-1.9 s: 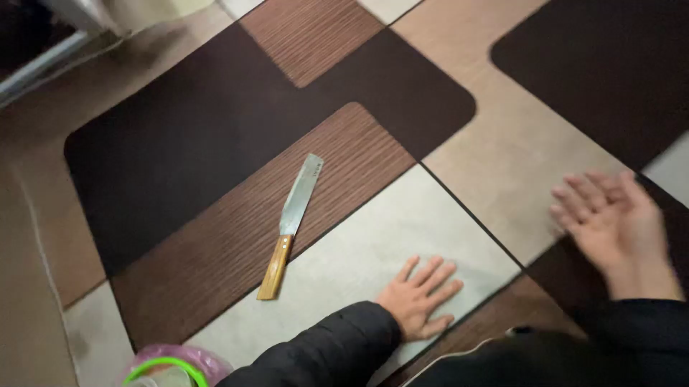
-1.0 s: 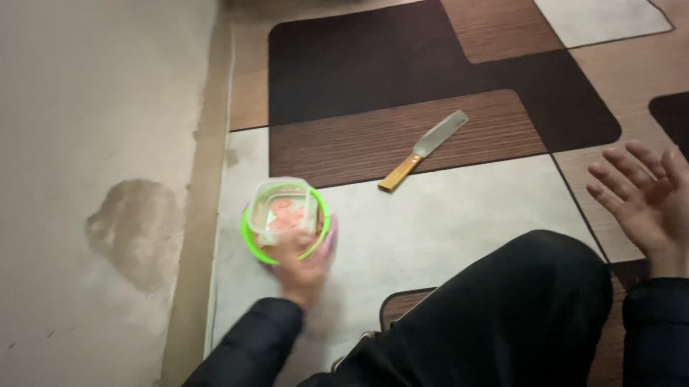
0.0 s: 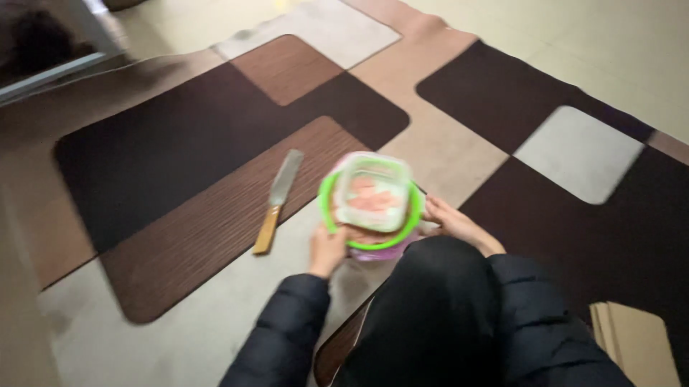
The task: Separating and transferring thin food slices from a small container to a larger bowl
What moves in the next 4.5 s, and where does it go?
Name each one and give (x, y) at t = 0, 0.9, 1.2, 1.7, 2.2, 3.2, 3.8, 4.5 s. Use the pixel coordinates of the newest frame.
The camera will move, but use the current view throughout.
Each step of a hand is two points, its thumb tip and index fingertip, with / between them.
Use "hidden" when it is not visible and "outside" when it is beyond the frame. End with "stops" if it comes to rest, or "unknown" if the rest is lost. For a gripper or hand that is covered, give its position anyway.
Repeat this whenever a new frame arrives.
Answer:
green bowl of pink slices with purple bag wrap: (371, 210) (482, 190) (501, 206) (499, 276) (439, 319) stops
small clear plastic container: (372, 192) (499, 191) (531, 200) (518, 264) (445, 303) (443, 278) (408, 223) (406, 232)
pale green plastic lid: (374, 202) (488, 189) (511, 203) (507, 275) (439, 315) (435, 316) (436, 306) (529, 317)
left hand: (344, 229)/(339, 224) (334, 327)/(329, 296) (338, 324)/(329, 291) (267, 246)/(270, 234) (398, 251)/(406, 234) (408, 274)/(410, 279) (381, 238)/(378, 234) (407, 266)/(391, 254)
right hand: (425, 200)/(426, 195) (497, 218)/(514, 217) (517, 239)/(534, 226) (511, 305)/(528, 292) (467, 342)/(484, 332) (466, 325)/(474, 320) (452, 327)/(481, 318) (546, 351)/(569, 325)

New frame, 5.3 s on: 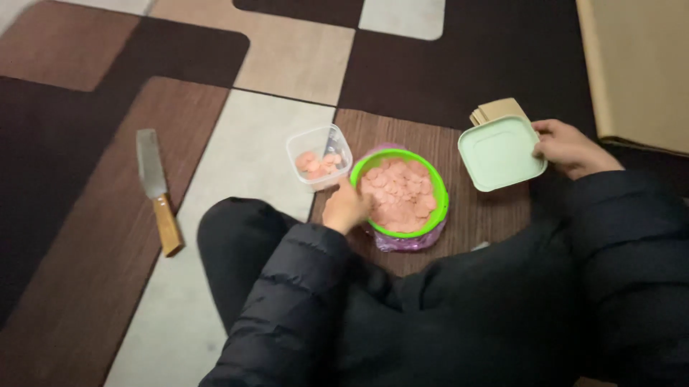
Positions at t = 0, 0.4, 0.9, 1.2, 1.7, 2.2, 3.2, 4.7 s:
green bowl of pink slices with purple bag wrap: (399, 195) (432, 184) (439, 187) stops
small clear plastic container: (320, 157) (320, 157) (319, 154) (350, 176) (361, 196) (360, 204) stops
pale green plastic lid: (501, 154) (530, 204) (515, 193) stops
handful of thin pink slices: hidden hidden hidden hidden (415, 174) (440, 164) (380, 198) (385, 202)
left hand: (367, 194)/(349, 191) (402, 213)/(390, 175) (335, 186)/(327, 165) (354, 213)/(352, 207) (367, 226)/(367, 220) (359, 200)/(358, 193) (373, 189)/(372, 189) (377, 201)/(380, 198)
right hand: (537, 155)/(528, 130) (549, 185)/(530, 177) (429, 185)/(429, 162) (409, 196)/(420, 165) (402, 191)/(416, 183) (434, 169)/(444, 160) (379, 196)/(374, 190) (379, 206)/(379, 205)

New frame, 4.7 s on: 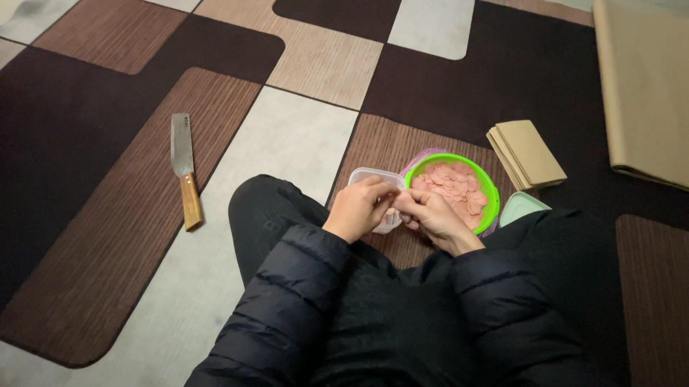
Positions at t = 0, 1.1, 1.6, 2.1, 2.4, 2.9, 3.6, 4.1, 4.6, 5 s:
handful of thin pink slices: (401, 201) (415, 194) (412, 190) (398, 198) (406, 197) (405, 205) (401, 201) (407, 200) (404, 201) (412, 205)
left hand: (393, 198)/(397, 196) (286, 146)/(278, 159) (334, 193)/(330, 191) (385, 194)/(382, 191) (371, 183)/(373, 180) (401, 195)/(396, 186) (390, 190)/(387, 188) (381, 181)/(383, 177) (391, 190)/(390, 188) (381, 178)/(385, 176)
right hand: (394, 205)/(393, 205) (417, 180)/(413, 184) (413, 176)/(409, 177) (397, 188)/(394, 185) (402, 182)/(400, 181) (403, 185)/(400, 188) (401, 188)/(398, 189) (407, 187)/(406, 186) (401, 192)/(398, 189) (407, 190)/(400, 189)

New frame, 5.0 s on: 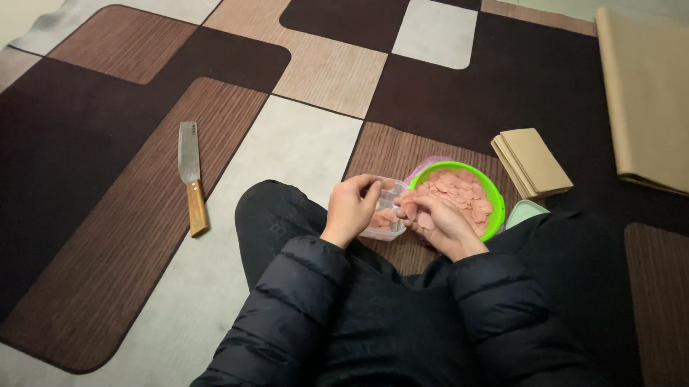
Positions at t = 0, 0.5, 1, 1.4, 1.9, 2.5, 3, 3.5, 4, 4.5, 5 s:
handful of thin pink slices: (415, 212) (405, 210) (403, 213) (404, 214) (404, 211) (408, 209) (400, 215) (404, 213) (407, 213) (403, 214) (410, 208)
left hand: (382, 184)/(387, 182) (393, 202)/(391, 199) (392, 203)/(396, 196) (392, 209)/(387, 205) (387, 196)/(387, 185) (389, 194)/(386, 190) (390, 203)/(396, 194) (394, 210)/(388, 207) (382, 194)/(384, 183) (390, 203)/(387, 193) (380, 189)/(384, 184)
right hand: (409, 196)/(402, 195) (402, 200)/(398, 193) (398, 202)/(393, 203) (403, 196)/(397, 199) (404, 196)/(402, 196) (406, 197)/(406, 199) (395, 202)/(390, 201) (401, 196)/(395, 197) (406, 196)/(402, 193) (404, 198)/(399, 195) (411, 200)/(411, 190)

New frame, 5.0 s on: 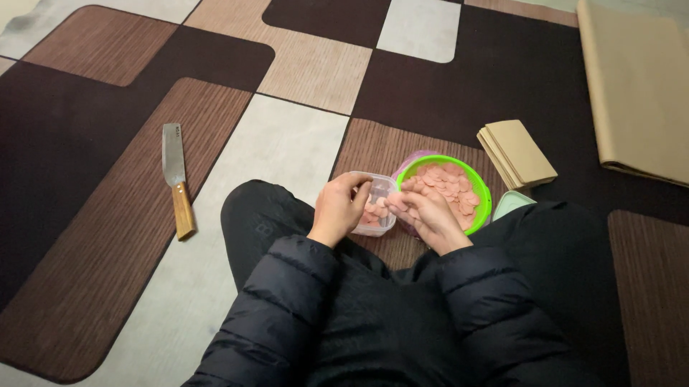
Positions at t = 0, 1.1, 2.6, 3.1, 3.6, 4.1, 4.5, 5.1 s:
handful of thin pink slices: (399, 203) (390, 201) (401, 202) (392, 196) (387, 195) (407, 192) (393, 195) (422, 210)
left hand: (369, 186)/(373, 181) (378, 198)/(375, 194) (375, 185)/(372, 183) (373, 187)/(378, 179) (381, 196)/(376, 195) (374, 174)/(373, 173) (375, 186)/(377, 179) (374, 178)/(375, 174)
right hand: (400, 196)/(400, 185) (385, 191)/(384, 191) (398, 186)/(398, 186) (390, 188)/(389, 188) (388, 189)/(385, 190) (407, 181)/(406, 183) (391, 186)/(390, 189) (430, 169)/(411, 180)

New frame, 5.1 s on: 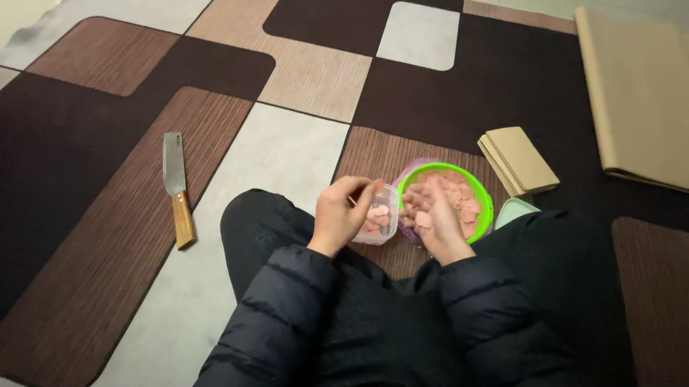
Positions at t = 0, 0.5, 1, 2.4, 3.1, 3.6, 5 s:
handful of thin pink slices: (423, 218) (407, 221) hidden (380, 203) (383, 202) (387, 199) hidden
left hand: (374, 187)/(375, 183) (403, 219)/(404, 202) (383, 204)/(382, 201) (377, 201)/(377, 202) (381, 200)/(379, 204) (370, 192)/(369, 196) (372, 203)/(375, 199)
right hand: (430, 177)/(412, 188) (438, 173)/(397, 180) (392, 193)/(384, 203) (388, 203)/(385, 193) (382, 204)/(379, 199) (388, 196)/(388, 195) (401, 202)/(413, 189)

